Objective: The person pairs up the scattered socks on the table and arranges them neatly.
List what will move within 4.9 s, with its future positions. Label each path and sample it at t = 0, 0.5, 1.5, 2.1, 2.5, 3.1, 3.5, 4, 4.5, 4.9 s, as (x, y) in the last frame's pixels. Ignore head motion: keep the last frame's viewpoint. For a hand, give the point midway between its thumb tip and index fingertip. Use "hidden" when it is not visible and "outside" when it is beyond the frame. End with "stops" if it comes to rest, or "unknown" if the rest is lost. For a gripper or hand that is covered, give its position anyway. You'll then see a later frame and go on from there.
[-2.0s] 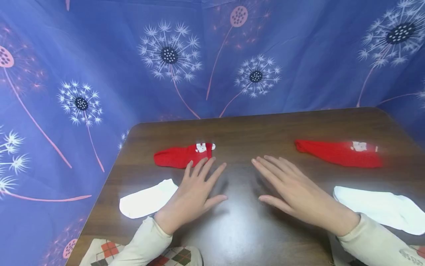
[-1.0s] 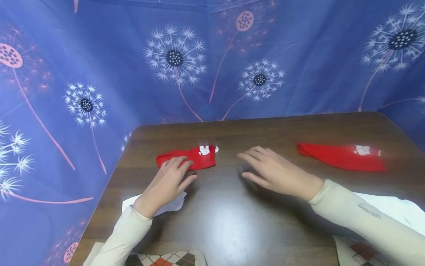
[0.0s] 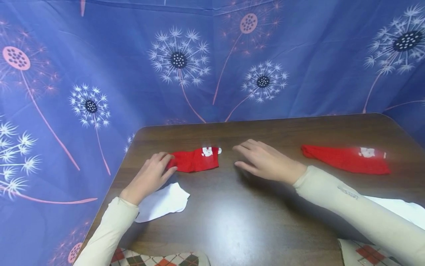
red sock with white motif: (190, 161) (190, 161) (190, 161) (189, 163) (190, 163) (194, 164) (191, 168) (197, 166) (212, 171) (219, 176)
left hand: (177, 166) (175, 162) (168, 160) (167, 164) (167, 165) (168, 170) (165, 172) (168, 172) (178, 177) (183, 181)
right hand: (239, 158) (229, 157) (216, 149) (213, 155) (215, 156) (220, 161) (214, 165) (225, 159) (242, 166) (250, 171)

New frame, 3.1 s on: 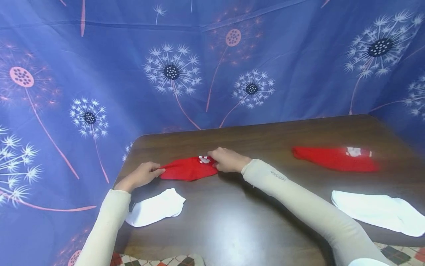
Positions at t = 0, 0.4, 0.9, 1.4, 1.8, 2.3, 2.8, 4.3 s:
red sock with white motif: (189, 169) (185, 173) (191, 170) (204, 174) (210, 178) (218, 183) (230, 191) (256, 225)
left hand: (164, 176) (162, 178) (164, 178) (174, 182) (178, 186) (185, 191) (193, 199) (215, 230)
right hand: (214, 166) (208, 169) (218, 163) (235, 169) (242, 173) (251, 177) (263, 188) (294, 223)

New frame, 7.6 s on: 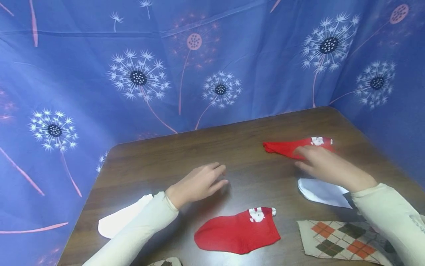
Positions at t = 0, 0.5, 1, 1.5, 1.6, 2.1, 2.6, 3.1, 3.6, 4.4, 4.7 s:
red sock with white motif: (296, 148) (296, 148) (296, 148) (296, 148) (296, 148) (300, 148) (298, 148) (298, 151) (296, 152) (284, 153) (279, 153)
left hand: (230, 181) (246, 170) (258, 159) (267, 152) (269, 149) (270, 141) (269, 147) (269, 145) (268, 148) (255, 153) (250, 153)
right hand: (300, 163) (306, 156) (315, 149) (320, 143) (323, 143) (331, 136) (330, 134) (329, 143) (328, 145) (318, 141) (313, 141)

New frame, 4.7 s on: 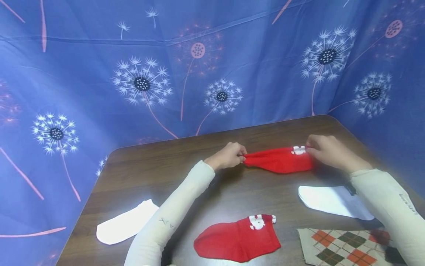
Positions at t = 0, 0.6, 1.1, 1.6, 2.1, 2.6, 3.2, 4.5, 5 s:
red sock with white motif: (238, 240) (238, 240) (238, 240) (238, 240) (238, 240) (238, 240) (238, 240) (238, 240) (238, 259)
red sock with white motif: (280, 160) (272, 162) (264, 164) (259, 172) (252, 184) (246, 199) (243, 218) (240, 234) (238, 233)
left hand: (250, 159) (242, 162) (232, 166) (226, 176) (217, 189) (210, 207) (204, 226) (201, 236) outside
right hand: (313, 149) (306, 151) (299, 153) (294, 160) (286, 172) (281, 185) (280, 202) (277, 219) outside

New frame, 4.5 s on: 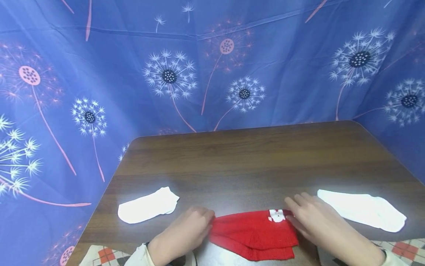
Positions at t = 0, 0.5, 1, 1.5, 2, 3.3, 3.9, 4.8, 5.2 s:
red sock with white motif: (252, 253) (251, 252) (250, 237) (247, 212) (245, 193) (241, 160) stops
red sock with white motif: (254, 229) (252, 228) (251, 216) (249, 195) (247, 178) (242, 148) stops
left hand: (215, 226) (240, 259) (240, 251) (238, 221) (237, 198) (239, 164) (235, 163) (208, 174) (190, 184)
right hand: (294, 218) outside (267, 254) (263, 218) (260, 198) (255, 162) (249, 162) (231, 171) (224, 179)

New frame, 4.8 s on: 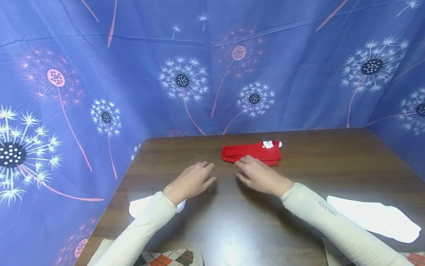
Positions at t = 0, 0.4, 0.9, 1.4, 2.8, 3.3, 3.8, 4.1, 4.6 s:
white ankle sock: (141, 206) (141, 206) (141, 206) (141, 206) (155, 204) (160, 200) (169, 196) (173, 195) (182, 194)
left hand: (217, 176) (199, 185) (178, 198) (160, 201) (135, 209) (137, 209) (143, 207) (146, 207) (152, 206)
right hand: (240, 174) (233, 182) (215, 188) (196, 192) (181, 193) (184, 189) (191, 184) (193, 182) (201, 183)

